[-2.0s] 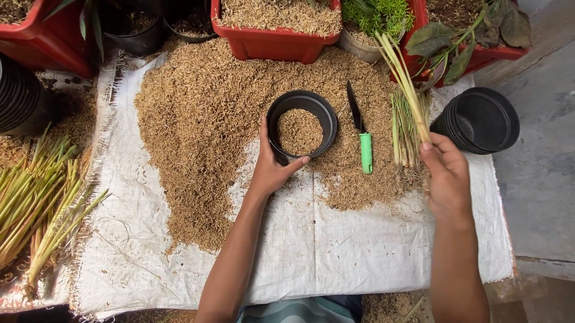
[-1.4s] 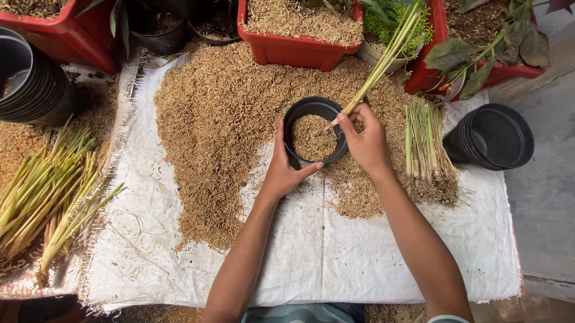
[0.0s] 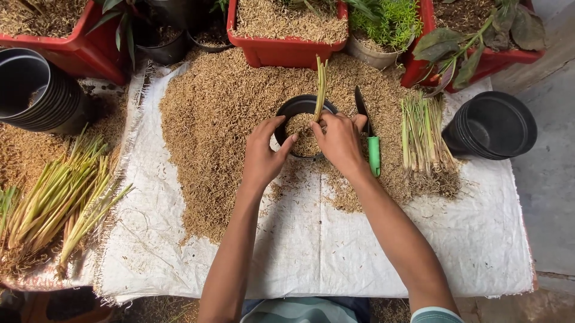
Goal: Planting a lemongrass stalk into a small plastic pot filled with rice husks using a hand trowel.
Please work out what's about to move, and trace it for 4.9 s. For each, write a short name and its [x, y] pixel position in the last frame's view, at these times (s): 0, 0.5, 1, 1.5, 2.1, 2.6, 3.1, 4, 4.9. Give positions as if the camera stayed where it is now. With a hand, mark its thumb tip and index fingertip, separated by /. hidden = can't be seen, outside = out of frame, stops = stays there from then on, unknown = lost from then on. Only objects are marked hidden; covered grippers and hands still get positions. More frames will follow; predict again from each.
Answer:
lemongrass stalk: [320, 94] [332, 91] [322, 100] [323, 102] [319, 106] [311, 100] [311, 103] [308, 99] [308, 97]
hand trowel with green handle: [370, 133] [370, 133] [370, 133] [370, 133] [370, 133] [371, 133] [385, 128] [367, 130] [380, 134]
left hand: [298, 137]/[286, 118] [308, 121]/[310, 103] [325, 127]/[326, 116] [316, 125]/[320, 120] [309, 131]/[312, 125] [308, 127]/[309, 124] [310, 125]/[313, 122] [309, 123]/[305, 120] [310, 123]/[305, 120]
right hand: [313, 128]/[317, 125] [318, 125]/[320, 126] [323, 133]/[323, 133] [315, 134]/[315, 134] [331, 127]/[334, 119] [370, 153]/[381, 148] [389, 145]/[392, 140] [367, 147]/[370, 144] [376, 153]/[383, 144]

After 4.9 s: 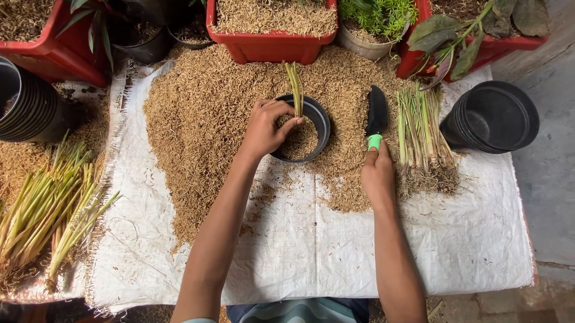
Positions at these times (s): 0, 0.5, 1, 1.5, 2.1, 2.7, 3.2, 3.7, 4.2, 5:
lemongrass stalk: [297, 95] [299, 96] [302, 99] [301, 98] [302, 96] [307, 98] [308, 101] [307, 100] stops
hand trowel with green handle: [375, 131] [370, 129] [358, 128] [344, 133] [352, 134] [386, 135] [371, 130] [362, 127] [352, 128] [344, 143]
right hand: [370, 153]/[378, 142] [371, 143]/[363, 138] [366, 149]/[355, 141] [351, 159]/[348, 145] [356, 160]/[359, 149] [380, 161]/[390, 147] [363, 153]/[371, 144] [361, 144]/[357, 138] [362, 151]/[353, 138] [351, 165]/[352, 152]

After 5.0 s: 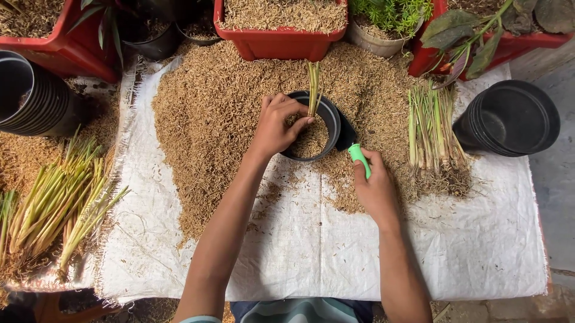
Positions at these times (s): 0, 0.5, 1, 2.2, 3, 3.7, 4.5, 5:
hand trowel with green handle: [351, 143] [358, 128] [392, 128] [364, 89] [398, 108] [382, 116] [350, 128] [359, 128]
right hand: [359, 166]/[360, 152] [358, 154]/[363, 143] [384, 153]/[393, 140] [373, 118]/[370, 95] [396, 134]/[407, 119] [386, 132]/[376, 136] [356, 158]/[356, 141] [363, 155]/[367, 141]

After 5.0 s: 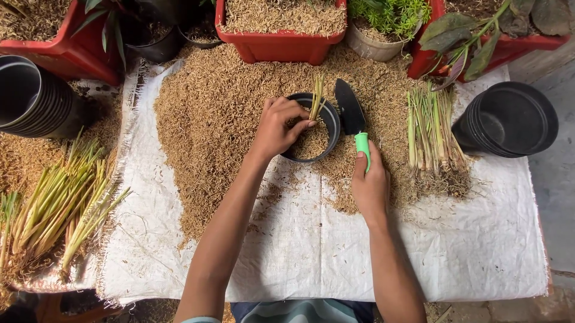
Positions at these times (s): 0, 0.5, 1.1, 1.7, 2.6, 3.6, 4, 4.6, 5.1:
hand trowel with green handle: [358, 130] [398, 122] [374, 128] [345, 132] [363, 96] [365, 109] [340, 112] [321, 75] [332, 89]
right hand: [363, 156]/[367, 142] [394, 149]/[405, 132] [377, 146]/[369, 137] [348, 162]/[350, 145] [332, 129]/[337, 120] [363, 106]/[362, 102] [334, 115]/[332, 115] [317, 75]/[319, 79] [329, 92]/[333, 102]

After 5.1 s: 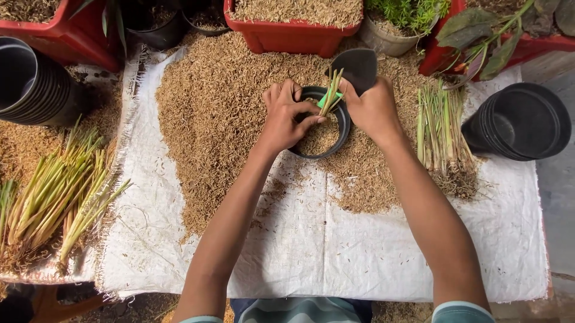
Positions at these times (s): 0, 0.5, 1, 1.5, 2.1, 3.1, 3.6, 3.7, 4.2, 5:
lemongrass stalk: [330, 96] [330, 95] [325, 88] [320, 82] [322, 88] [323, 92] [322, 93] [322, 92] [322, 92] [329, 89]
hand trowel with green handle: [345, 83] [361, 110] [338, 139] [342, 128] [344, 138] [358, 63] [319, 67] [316, 70] [344, 85] [343, 134]
left hand: [323, 118]/[317, 113] [325, 117]/[319, 112] [322, 114]/[316, 109] [320, 111]/[314, 109] [322, 114]/[314, 111] [322, 115]/[314, 112] [323, 118]/[317, 111] [321, 116]/[314, 113] [321, 116]/[313, 112] [317, 104]/[320, 86]
right hand: [341, 86]/[345, 96] [354, 110]/[355, 127] [330, 137]/[323, 135] [336, 123]/[331, 127] [336, 136]/[337, 135] [343, 61]/[346, 75] [312, 69]/[315, 72] [306, 76]/[310, 78] [337, 86]/[348, 100] [336, 132]/[331, 130]

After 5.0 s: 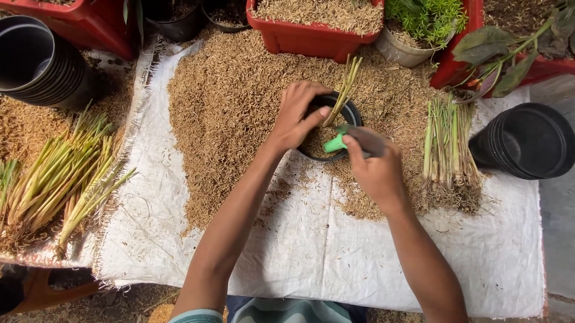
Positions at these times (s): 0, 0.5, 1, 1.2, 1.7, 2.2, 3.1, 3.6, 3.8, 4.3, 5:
hand trowel with green handle: [353, 141] [311, 126] [305, 118] [316, 137] [351, 139] [365, 132] [341, 73] [346, 73] [358, 96] [353, 124] [410, 100]
left hand: [328, 110]/[332, 92] [271, 96]/[296, 62] [264, 101]/[293, 65] [264, 100]/[297, 64] [339, 122]/[336, 90] [333, 124]/[330, 121] stops
right hand: [346, 138]/[341, 136] [306, 126]/[303, 124] [298, 111]/[298, 122] [308, 134]/[307, 135] [344, 141]/[344, 144] [364, 126]/[363, 137] [340, 70]/[349, 98] [346, 84]/[351, 91] [349, 106]/[357, 110] [338, 134]/[352, 126] [404, 124]/[401, 115]

